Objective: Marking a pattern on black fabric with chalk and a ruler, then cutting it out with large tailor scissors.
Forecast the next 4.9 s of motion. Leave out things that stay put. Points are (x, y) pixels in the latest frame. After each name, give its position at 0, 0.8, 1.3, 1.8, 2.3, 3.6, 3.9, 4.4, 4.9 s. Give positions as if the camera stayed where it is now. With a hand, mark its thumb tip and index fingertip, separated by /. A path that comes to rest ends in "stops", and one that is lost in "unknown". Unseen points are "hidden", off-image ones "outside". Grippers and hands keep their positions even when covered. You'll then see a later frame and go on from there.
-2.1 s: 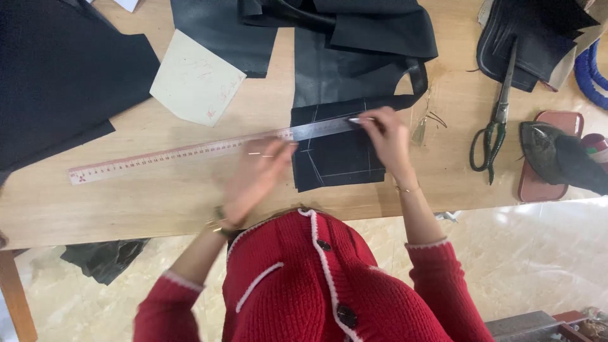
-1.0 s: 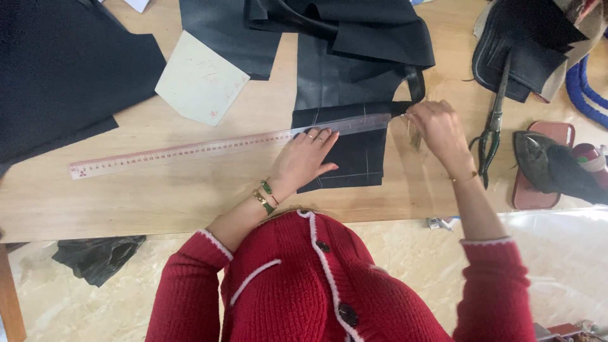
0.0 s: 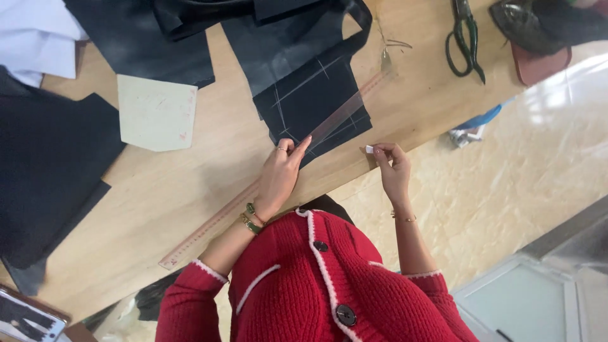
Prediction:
long clear ruler with red markings: (277, 167) (278, 158) (278, 160) (278, 157) (280, 157) (275, 161) (274, 160) (275, 160) (263, 167)
white tailor's chalk: (370, 149) (354, 162) (346, 158) (351, 145) (357, 137) (365, 114) (363, 115) (310, 150) (326, 174)
right hand: (376, 149)/(375, 146) (358, 161)/(359, 157) (350, 161)/(352, 153) (349, 146)/(354, 137) (359, 135)/(362, 128) (369, 111)/(371, 108) (367, 111)/(367, 112) (317, 153)/(314, 146) (332, 177)/(332, 171)

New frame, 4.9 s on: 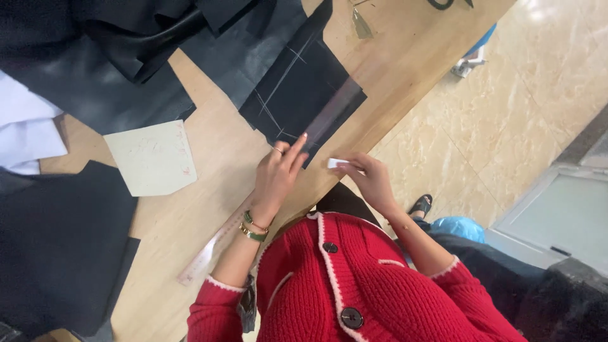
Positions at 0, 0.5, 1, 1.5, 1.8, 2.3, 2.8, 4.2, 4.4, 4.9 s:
long clear ruler with red markings: (272, 178) (320, 137) (378, 94) (370, 91) (369, 92) (374, 90) (371, 89) (372, 110) (372, 108) (367, 94)
white tailor's chalk: (335, 163) (376, 167) (403, 145) (402, 146) (401, 145) (401, 144) (407, 129) hidden hidden (395, 140)
left hand: (306, 156)/(306, 137) (345, 156)/(351, 128) (284, 53)/(298, 33) (280, 52)/(298, 36) (281, 52)/(298, 36) (284, 49)/(298, 33) (303, 45)/(295, 37) (323, 68)/(306, 33) (322, 67)/(303, 34) (298, 115)/(277, 97)
right hand: (342, 166)/(340, 159) (376, 165)/(375, 164) (407, 142)/(405, 145) (406, 142)/(403, 147) (405, 142)/(403, 146) (404, 142)/(404, 145) (409, 129)/(409, 132) (355, 123)/(349, 103) (394, 147)/(393, 137) (401, 136)/(399, 135)

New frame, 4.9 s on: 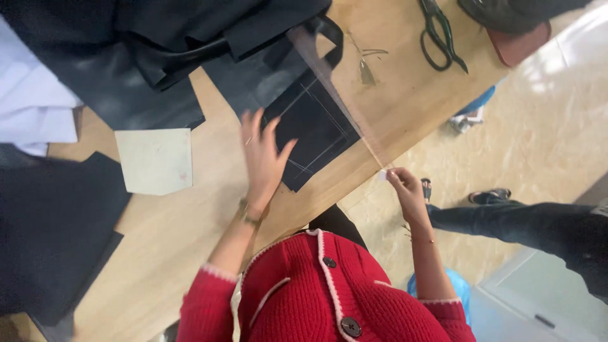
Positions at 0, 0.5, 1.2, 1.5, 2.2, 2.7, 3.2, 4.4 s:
long clear ruler with red markings: (359, 128) (402, 44) (439, 52) stops
white tailor's chalk: (382, 175) (394, 64) (395, 53) stops
large black tailor scissors: (429, 10) (429, 10) (429, 10) (429, 10) (429, 10) (435, 6) (425, 123) (415, 125)
left hand: (294, 136)/(276, 117) (297, 177)/(262, 165) (289, 171)/(270, 159) (289, 171)/(268, 159) (290, 172)/(271, 157) stops
right hand: (388, 172)/(387, 171) (401, 62)/(404, 61) (353, 124)/(355, 120) (352, 129)/(355, 127) (379, 107)/(380, 100) (434, 42)/(453, 5) (421, 139)/(410, 126) (431, 118)/(410, 146)

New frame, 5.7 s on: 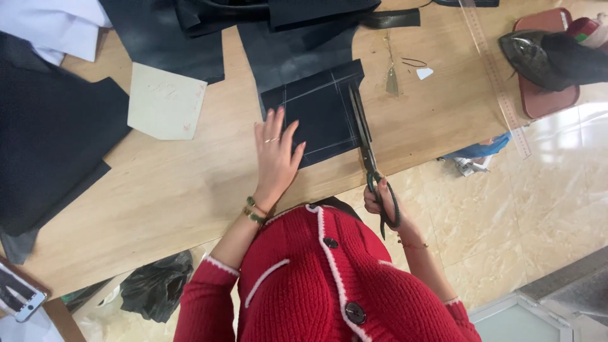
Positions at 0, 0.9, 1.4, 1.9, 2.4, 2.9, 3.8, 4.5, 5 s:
large black tailor scissors: (369, 160) (414, 178) (398, 191) (401, 202) (384, 165) (380, 162) (375, 151) (372, 147) (368, 132)
left hand: (304, 142)/(297, 121) (270, 132)/(258, 111) (324, 127)/(316, 96) stops
right hand: (384, 175)/(372, 198) (396, 193)/(402, 180) (411, 210)/(386, 200) (423, 224)/(392, 213) (386, 190)/(381, 167) (383, 186)/(380, 167) (380, 172)/(373, 158) (375, 164)/(365, 158) (371, 149)/(361, 155)

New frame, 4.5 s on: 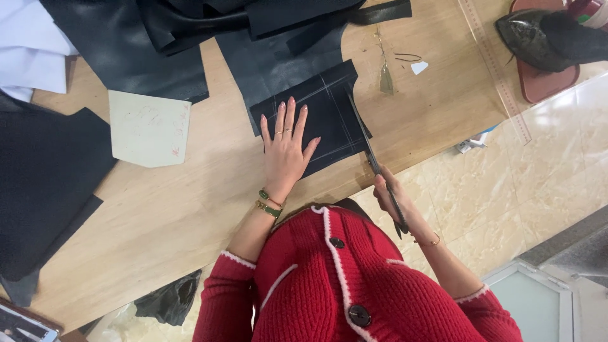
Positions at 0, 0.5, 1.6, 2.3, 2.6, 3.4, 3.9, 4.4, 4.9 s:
large black tailor scissors: (374, 163) (370, 151) (392, 154) (401, 150) (408, 146) (431, 115) (436, 111) stops
left hand: (320, 138)/(308, 107) (320, 139)/(308, 107) (321, 138)/(310, 108) (321, 138)/(310, 107) (325, 139)/(313, 107) (353, 132)/(319, 121) (356, 132)/(322, 121) (349, 135)/(342, 128) (342, 137)/(327, 133)
right hand: (377, 175)/(366, 165) (372, 161)/(362, 165) (415, 161)/(387, 170) (422, 152)/(393, 163) (425, 146)/(412, 178) (461, 111)/(435, 132) (464, 102)/(456, 134) (457, 102)/(452, 132) (456, 104)/(449, 127)

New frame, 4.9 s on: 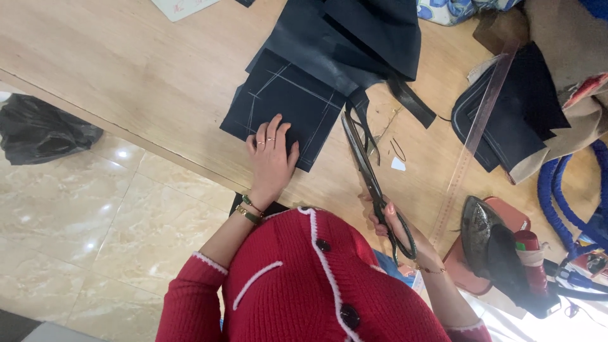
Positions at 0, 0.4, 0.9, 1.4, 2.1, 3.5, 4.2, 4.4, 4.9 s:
large black tailor scissors: (371, 182) (372, 181) (371, 181) (371, 181) (389, 168) (380, 113) (381, 115) (371, 108) (364, 105)
left hand: (297, 141)/(290, 125) (301, 142)/(291, 124) (307, 145)/(294, 126) (304, 145)/(296, 125) (311, 148)/(296, 125) stops
right hand: (387, 193)/(368, 210) (388, 190)/(367, 215) (388, 190)/(368, 213) (389, 195)/(363, 199) (410, 169)/(383, 193) (390, 125)/(372, 112) (395, 125)/(382, 124) (377, 118)/(369, 115) (366, 113)/(367, 118)

